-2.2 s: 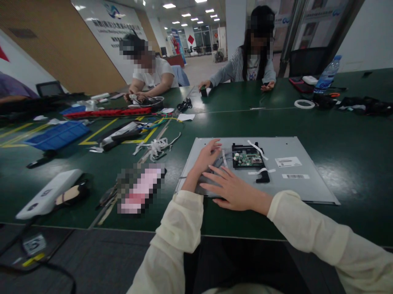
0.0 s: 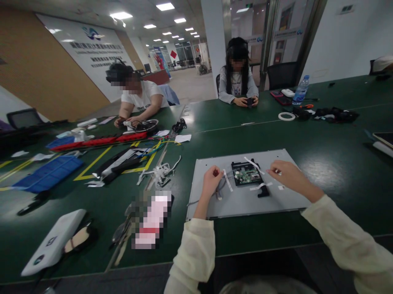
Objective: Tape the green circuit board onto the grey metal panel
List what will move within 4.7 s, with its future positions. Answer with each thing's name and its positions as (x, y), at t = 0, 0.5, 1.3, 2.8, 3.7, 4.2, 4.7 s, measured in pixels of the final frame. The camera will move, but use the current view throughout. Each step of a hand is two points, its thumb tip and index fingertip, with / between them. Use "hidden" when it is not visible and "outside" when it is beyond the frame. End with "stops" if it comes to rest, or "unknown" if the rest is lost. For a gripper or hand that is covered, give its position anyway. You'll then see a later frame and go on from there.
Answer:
left hand: (224, 172)/(220, 176) (224, 173)/(221, 176) (225, 172)/(222, 174) (235, 169)/(231, 159) (241, 184)/(236, 160) stops
right hand: (268, 172)/(273, 177) (264, 157)/(260, 157) (260, 161)/(256, 162) (254, 179)/(249, 159) stops

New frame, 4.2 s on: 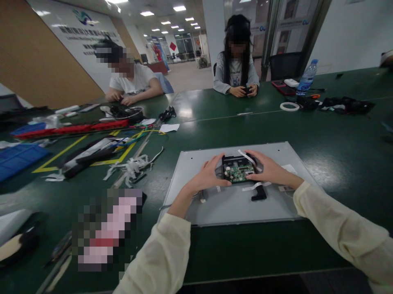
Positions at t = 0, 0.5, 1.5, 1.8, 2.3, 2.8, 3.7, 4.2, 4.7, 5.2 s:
grey metal panel: (241, 182) (241, 182) (241, 182) (241, 182) (241, 182) (241, 182) (246, 179) (275, 160) (306, 154) (322, 151)
green circuit board in black frame with cables: (238, 170) (239, 169) (239, 169) (239, 169) (239, 170) (240, 171) (313, 145) stops
white tape strip: (247, 157) (247, 156) (247, 156) (247, 156) (248, 156) (249, 157) (330, 145) stops
left hand: (229, 184)/(225, 153) (230, 184)/(225, 154) (231, 185)/(227, 155) (231, 186)/(227, 156) (231, 185)/(226, 155) (231, 185)/(227, 155) (201, 149)/(204, 149) (193, 149)/(195, 150) (197, 151)/(200, 152) (201, 155)/(204, 155)
right hand: (248, 178)/(244, 151) (248, 178)/(244, 151) (248, 178)/(245, 150) (248, 178)/(244, 150) (248, 178)/(244, 151) (247, 179)/(242, 152) (235, 221)/(216, 199) (242, 178)/(236, 158) (262, 153)/(266, 139) (278, 146)/(286, 136)

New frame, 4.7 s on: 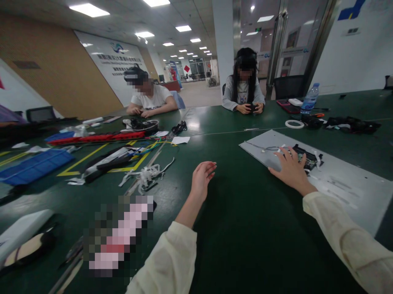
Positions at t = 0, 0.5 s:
grey metal panel: (314, 170) (332, 168)
right hand: (271, 167)/(274, 154) (286, 161)/(294, 151)

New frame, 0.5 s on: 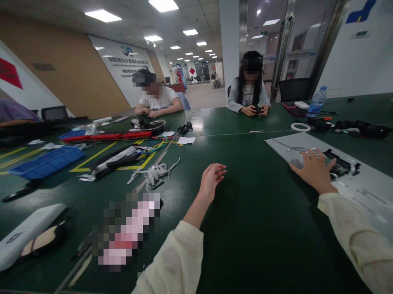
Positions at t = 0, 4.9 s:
grey metal panel: (341, 171) (349, 172)
left hand: (220, 166)/(222, 166) (227, 170)/(228, 170)

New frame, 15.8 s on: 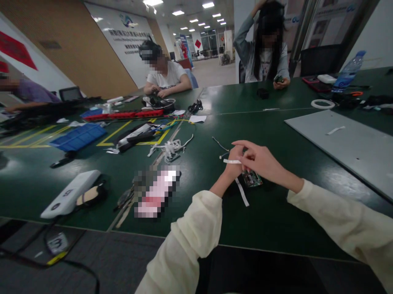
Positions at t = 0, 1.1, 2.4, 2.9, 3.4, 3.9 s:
grey metal panel: (351, 147) (351, 147) (351, 147) (351, 147) (375, 155) (368, 159)
white tape strip: (336, 130) (336, 130) (228, 154) (241, 157) (243, 154) (240, 152)
white tape strip: (233, 162) (239, 165) (238, 167) (241, 171) (243, 168) (241, 165)
left hand: (250, 154)/(253, 152) (255, 161)/(255, 155) (250, 165)/(254, 167) (256, 166)/(257, 153) (255, 164)/(251, 156) (254, 162)/(251, 155)
right hand: (239, 158)/(233, 145) (338, 117)/(333, 121) (246, 165)/(237, 155) (293, 134)/(295, 124) (320, 143)/(325, 139) (305, 156)/(311, 146)

